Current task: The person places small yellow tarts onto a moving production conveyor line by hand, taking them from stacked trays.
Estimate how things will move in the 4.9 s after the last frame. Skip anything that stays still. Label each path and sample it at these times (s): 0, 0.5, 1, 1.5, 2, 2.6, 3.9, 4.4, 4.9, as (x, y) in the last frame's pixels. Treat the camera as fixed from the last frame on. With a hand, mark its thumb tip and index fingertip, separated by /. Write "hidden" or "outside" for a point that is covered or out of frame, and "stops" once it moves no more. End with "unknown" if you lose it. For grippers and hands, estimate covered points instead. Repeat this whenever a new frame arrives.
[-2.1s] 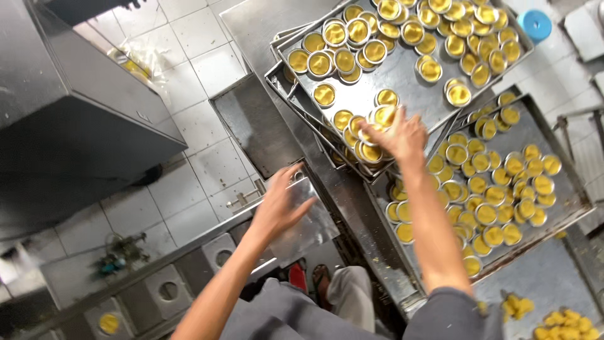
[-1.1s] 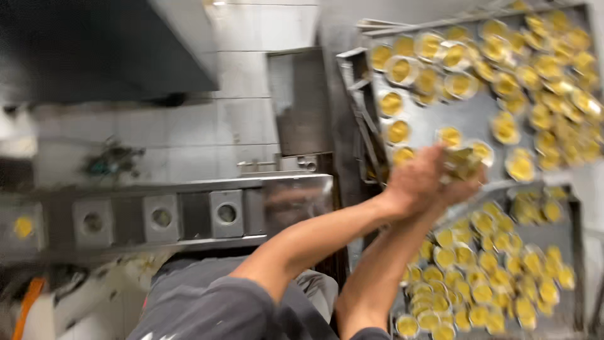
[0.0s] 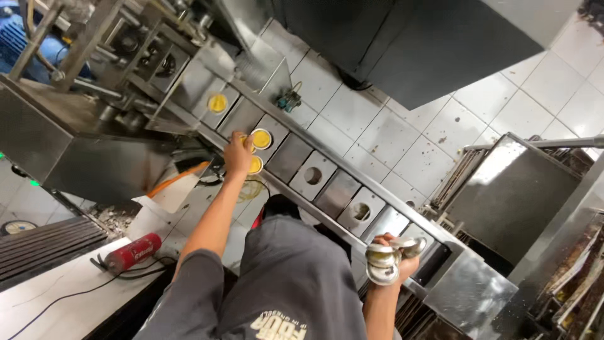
first stack of tart tins: (390, 259) (374, 237) (361, 230) (359, 242) (362, 250) (331, 188) (361, 201) (363, 200) (357, 204)
yellow tart in tin: (261, 140) (185, 113) (134, 100) (134, 100) (134, 100) hidden hidden hidden hidden
yellow tart in tin: (245, 143) (226, 140) (199, 137) (200, 140) (165, 131) (165, 131) hidden hidden hidden
yellow tart in tin: (254, 165) (232, 168) (253, 170) (251, 166) (282, 155) (254, 137) hidden hidden hidden
yellow tart in tin: hidden hidden hidden hidden hidden hidden (242, 161) (194, 123) (194, 123)
yellow tart in tin: hidden hidden hidden hidden hidden hidden hidden (281, 145) (269, 134)
yellow tart in tin: hidden hidden hidden hidden hidden hidden (291, 181) (291, 181) (235, 131)
left hand: (254, 137)/(245, 139) (244, 143)/(244, 128) (274, 149)/(265, 135) (268, 144)/(262, 129) (291, 166)/(289, 144) (304, 198)/(314, 189) (280, 161)/(281, 131) (284, 157)/(296, 146) (271, 165)/(256, 125)
right hand: (416, 248)/(399, 247) (400, 221)/(384, 222) (386, 218)/(368, 218) (385, 228)/(368, 230) (395, 239)/(372, 234) (351, 187)/(345, 189) (380, 196)/(373, 198) (381, 200)/(374, 202) (373, 202)/(366, 205)

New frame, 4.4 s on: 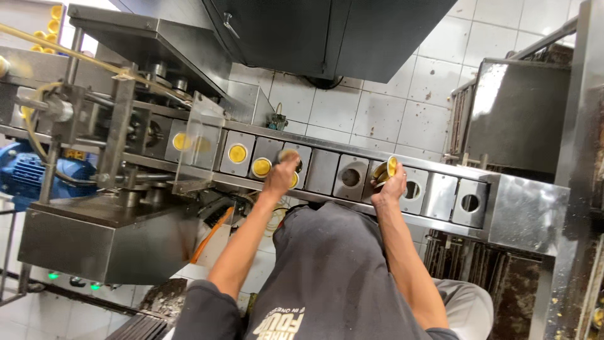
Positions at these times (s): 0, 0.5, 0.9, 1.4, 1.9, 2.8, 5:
first stack of tart tins: (384, 172) (380, 178) (375, 178) (372, 178) (367, 177) (368, 179) hidden
yellow tart in tin: (289, 158) (274, 152) (274, 152) hidden hidden hidden hidden
yellow tart in tin: (261, 167) (245, 163) (254, 151) (231, 165) (233, 161) (233, 161) hidden
yellow tart in tin: hidden hidden hidden hidden (258, 199) (231, 166) (249, 166)
left hand: (296, 167)/(302, 153) (289, 178)/(260, 150) (261, 168)/(258, 152) (250, 180)/(243, 159) (267, 183)/(261, 171) (261, 155)/(259, 146) (250, 155)/(245, 148)
right hand: (400, 164)/(395, 169) (394, 170)/(389, 175) (390, 166)/(386, 172) (385, 165)/(382, 171) (379, 163)/(374, 170) (380, 166)/(377, 175) outside/(534, 334)

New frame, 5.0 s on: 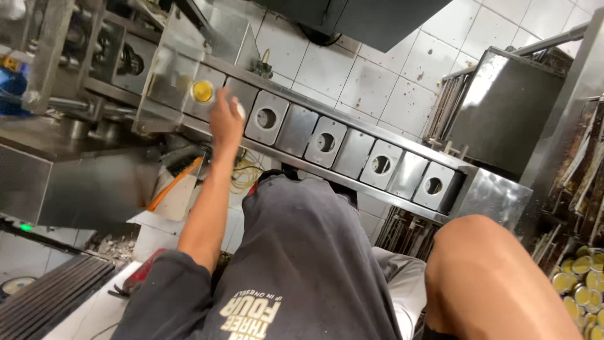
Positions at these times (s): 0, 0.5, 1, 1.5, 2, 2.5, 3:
first stack of tart tins: hidden hidden (343, 94) (303, 123) hidden hidden hidden
yellow tart in tin: (237, 110) (242, 103) (141, 79) (141, 79) hidden hidden hidden
yellow tart in tin: hidden hidden hidden (220, 106) (202, 94) (158, 75) (158, 75)
yellow tart in tin: hidden hidden hidden hidden (290, 128) (264, 112) (235, 103)
yellow tart in tin: hidden hidden hidden hidden (304, 140) (316, 135) (301, 103)
left hand: (233, 99)/(228, 89) (248, 121)/(247, 115) (275, 119)/(274, 113) (255, 117)/(248, 104) (238, 109)/(223, 90) (279, 127)/(269, 102) (293, 128)/(288, 106)
right hand: (467, 326)/(490, 317) (463, 306)/(473, 307) (361, 98)/(359, 96) (304, 110)/(311, 116) (293, 141)/(304, 127) (320, 133)/(328, 126) (319, 134)/(324, 125)

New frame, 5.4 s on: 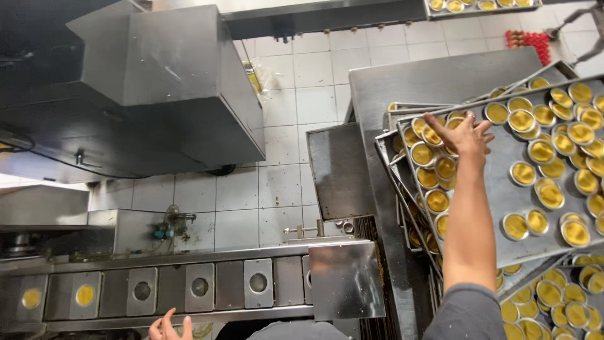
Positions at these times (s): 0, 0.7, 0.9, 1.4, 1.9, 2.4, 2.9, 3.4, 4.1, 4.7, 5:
second stack of tart tins: (444, 137) (436, 139) (451, 142) (444, 184) (197, 293) (190, 289) (159, 301) (139, 305) (91, 332) (133, 307) (172, 294)
yellow tart in tin: hidden hidden hidden hidden hidden (18, 331) outside outside outside outside outside
yellow tart in tin: hidden hidden hidden hidden hidden hidden hidden hidden (47, 322) (85, 314) (115, 298)
left hand: (188, 314)/(174, 311) (189, 312)/(175, 307) (186, 311)/(172, 303) (198, 287)/(190, 277) (184, 302)/(188, 308) (110, 293)/(119, 292) (61, 306)/(68, 300) (42, 319)/(64, 313) (52, 319)/(24, 314) (98, 315)/(81, 299) (124, 306)/(113, 283)
right hand: (427, 119)/(471, 119) (415, 148)/(443, 133) (429, 140)/(454, 135) (461, 165)/(467, 161) (205, 265)/(212, 277) (180, 272)/(221, 278) (146, 318)/(176, 287) (134, 326)/(153, 295) outside/(93, 323) (117, 321)/(137, 299) (161, 305)/(180, 280)

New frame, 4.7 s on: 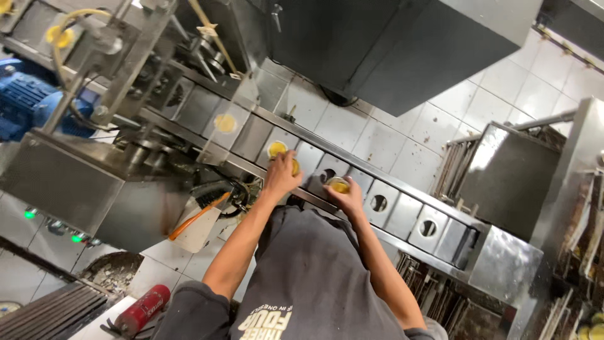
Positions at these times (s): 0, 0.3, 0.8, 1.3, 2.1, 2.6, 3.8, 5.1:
second stack of tart tins: (339, 186) (368, 194) (351, 180) (378, 199) (362, 198) (360, 193) (371, 192) hidden
yellow tart in tin: (294, 167) (321, 168) (298, 155) (277, 145) (286, 152) (283, 156) (325, 169) (330, 169)
yellow tart in tin: hidden hidden hidden (327, 169) (327, 169) (270, 143) (218, 115) (218, 115)
left hand: (305, 175)/(298, 153) (326, 180)/(325, 155) (304, 166)/(293, 143) (287, 155)/(271, 135) (278, 150)/(283, 139) (277, 156)/(282, 144) (324, 184)/(326, 162) (369, 200)/(377, 182)
right hand: (320, 190)/(333, 180) (353, 197)/(372, 186) (345, 182)/(358, 180) (374, 199)/(389, 200) (350, 197)/(364, 194) (347, 190)/(362, 187) (363, 201)/(363, 190) (515, 215)/(519, 218)

